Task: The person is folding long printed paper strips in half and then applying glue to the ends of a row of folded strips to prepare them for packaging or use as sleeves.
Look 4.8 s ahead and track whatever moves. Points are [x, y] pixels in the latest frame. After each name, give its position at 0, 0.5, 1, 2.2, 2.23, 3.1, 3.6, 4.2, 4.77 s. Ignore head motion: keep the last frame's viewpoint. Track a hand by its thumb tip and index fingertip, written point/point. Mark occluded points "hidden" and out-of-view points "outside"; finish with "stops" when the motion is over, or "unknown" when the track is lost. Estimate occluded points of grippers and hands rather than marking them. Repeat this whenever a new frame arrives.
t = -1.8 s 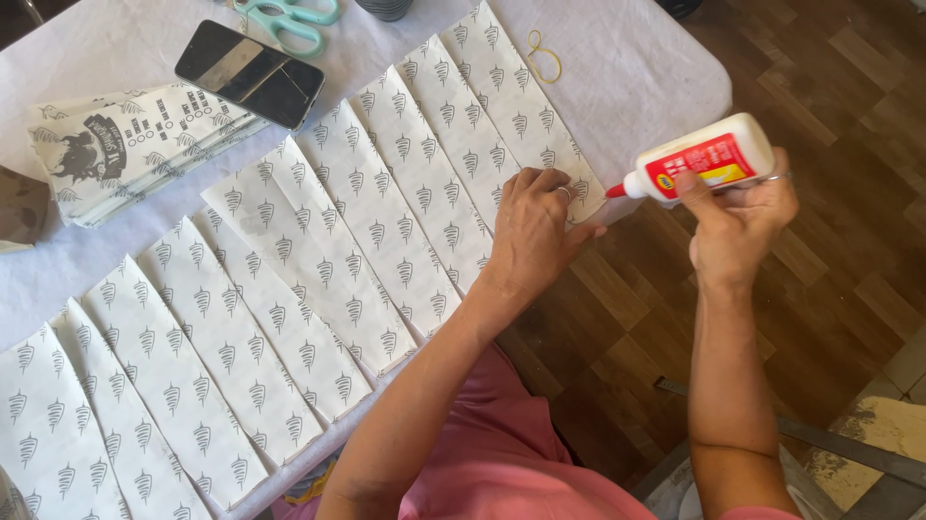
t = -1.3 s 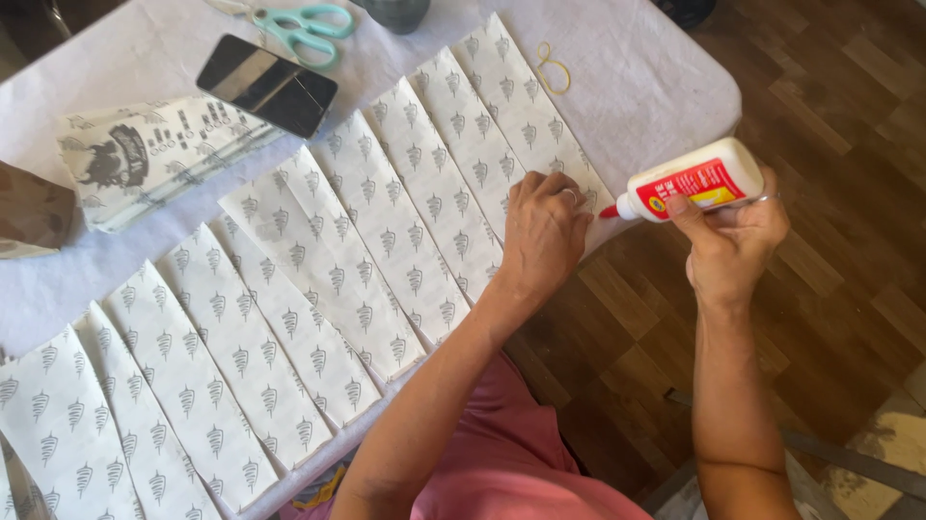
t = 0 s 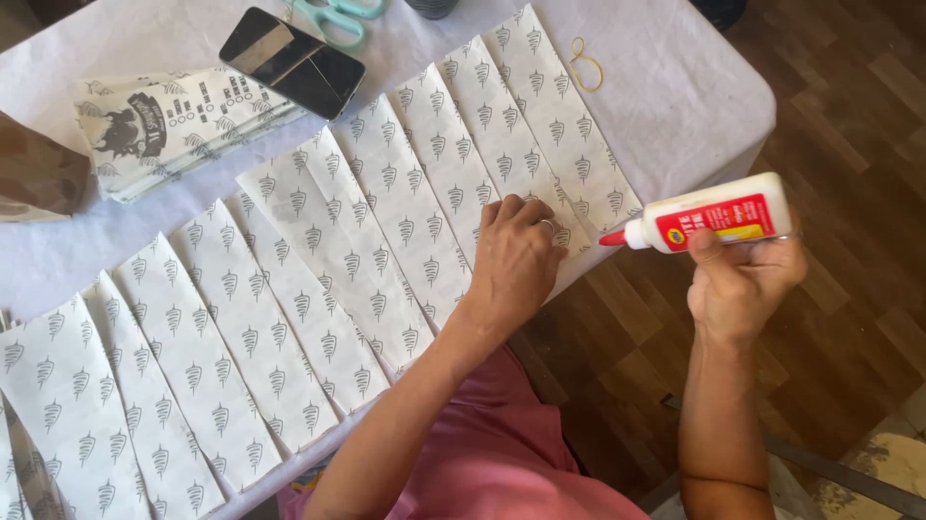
white glue bottle with red cap: [709, 217] [637, 236] [659, 227] [571, 269] [571, 270] [632, 245] [570, 270] [552, 279] [543, 283]
left hand: [544, 242]/[546, 244] [575, 277]/[546, 242] [547, 247]/[551, 232] [519, 324]/[507, 276] [519, 324]/[506, 277] [486, 283]/[507, 274] [461, 326]/[456, 313] [470, 334]/[457, 308] [437, 318]/[456, 317]
right hand: [697, 228]/[735, 211] [622, 248]/[663, 231] [642, 241]/[684, 222] [567, 291]/[602, 250] [566, 292]/[600, 249] [616, 256]/[654, 224] [561, 287]/[594, 253] [538, 295]/[573, 265] [535, 297]/[567, 263]

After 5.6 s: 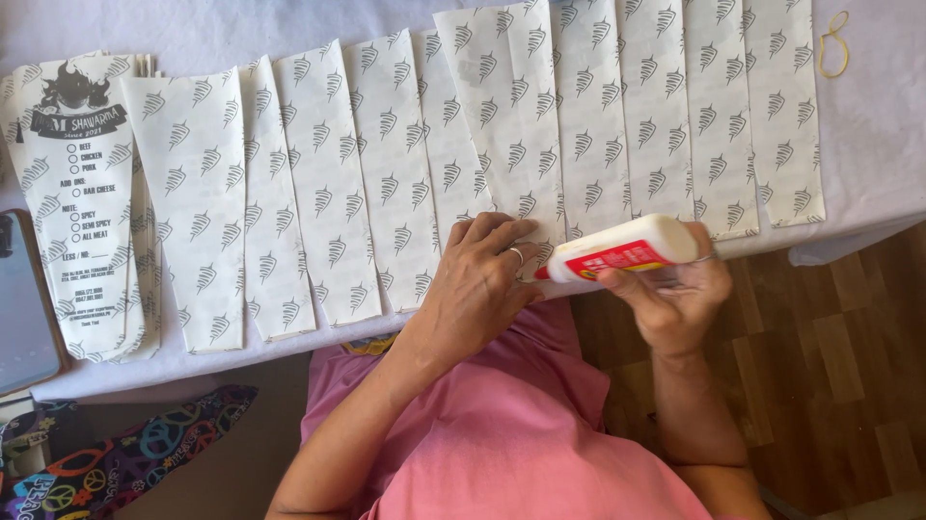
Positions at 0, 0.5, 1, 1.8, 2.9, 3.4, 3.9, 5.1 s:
white glue bottle with red cap: [622, 251] [666, 251] [675, 246] [542, 263] [615, 255] [514, 264] [557, 257] [451, 266]
left hand: [537, 296]/[534, 257] [535, 259]/[536, 251] [526, 253]/[534, 256] [481, 310]/[475, 281] [428, 281]/[452, 270] [417, 324]/[409, 287] [417, 311]/[408, 285] [350, 337]/[335, 301]
right hand: [604, 276]/[654, 243] [649, 266]/[699, 239] [661, 257]/[706, 243] [540, 288]/[577, 249] [603, 269]/[643, 245] [504, 289]/[542, 251] [545, 277]/[590, 242] [445, 294]/[479, 251]

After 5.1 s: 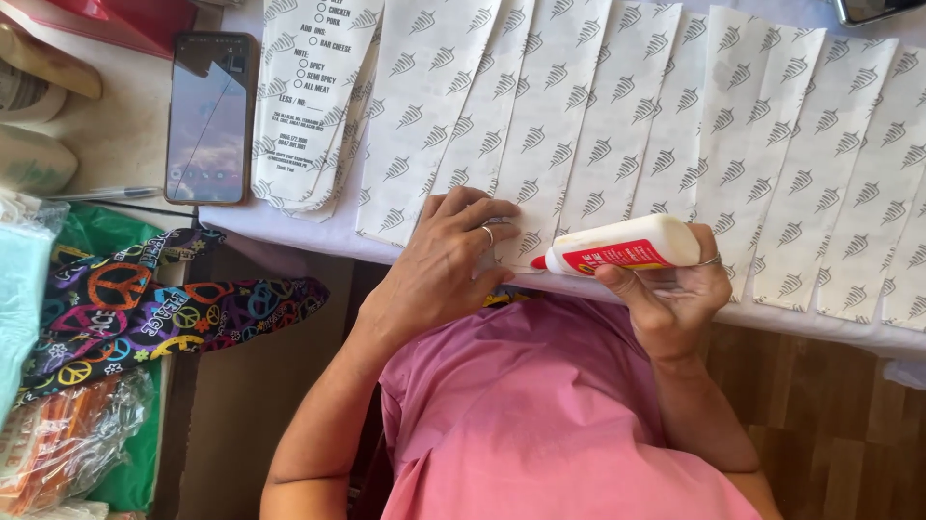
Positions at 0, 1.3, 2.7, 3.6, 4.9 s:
white glue bottle with red cap: [622, 248] [668, 256] [512, 225] [455, 208] [470, 216]
left hand: [514, 277]/[518, 239] [485, 232]/[508, 223] [434, 236]/[444, 226] [363, 241]/[366, 215] [352, 230]/[368, 211]
right hand: [605, 272]/[659, 244] [652, 266]/[703, 243] [510, 250]/[553, 216] [459, 235]/[498, 196] [473, 240]/[513, 202]

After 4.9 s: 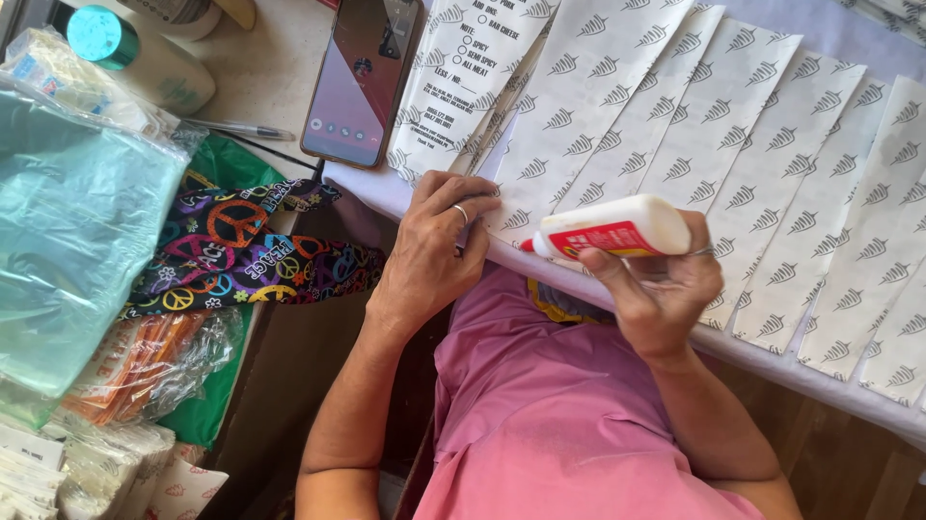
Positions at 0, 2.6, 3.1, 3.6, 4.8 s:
white glue bottle with red cap: [611, 233] hidden hidden outside outside

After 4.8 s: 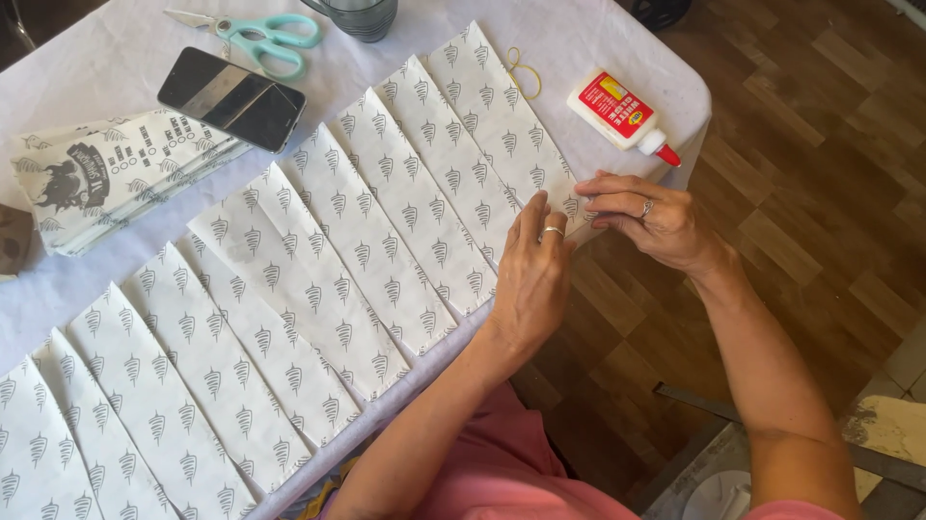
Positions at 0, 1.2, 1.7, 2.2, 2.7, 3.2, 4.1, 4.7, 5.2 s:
left hand: [568, 240]/[558, 227] [560, 240]/[552, 227] [564, 236]/[552, 222] [562, 235]/[555, 221] [549, 244]/[562, 223] [523, 276]/[513, 251] [517, 269]/[516, 283] [518, 273]/[510, 265] [523, 269]/[510, 256]
right hand: [588, 220]/[581, 207] [575, 200]/[587, 188] [574, 200]/[584, 189] [582, 191]/[582, 188] [582, 190]/[569, 189] [532, 262]/[521, 245] [544, 245]/[547, 248] [528, 249]/[543, 227] [536, 239]/[546, 231]

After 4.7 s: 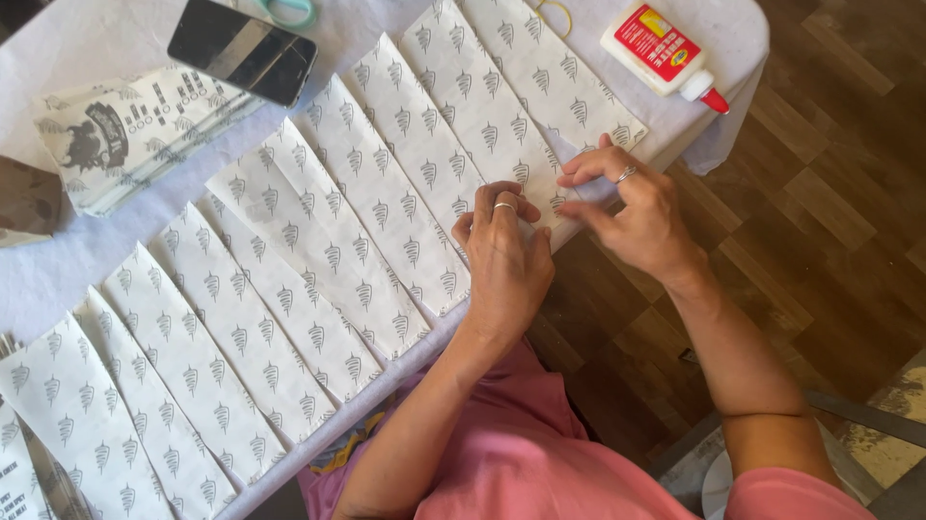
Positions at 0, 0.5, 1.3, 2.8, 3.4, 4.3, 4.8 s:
printed white paper sleeve: [424, 143] [424, 143] [424, 143] [433, 160] [438, 162] [426, 161] [421, 148]
left hand: [542, 235]/[534, 226] [547, 230]/[534, 216] [545, 232]/[541, 223] [503, 274]/[501, 283] [502, 271]/[492, 268] [503, 268]/[498, 251] [468, 292]/[478, 277]
right hand: [553, 208]/[571, 184] [562, 197]/[573, 188] [545, 204]/[565, 186] [529, 247]/[525, 248] [505, 246]/[522, 230] [495, 247]/[518, 233] [504, 237]/[487, 222]

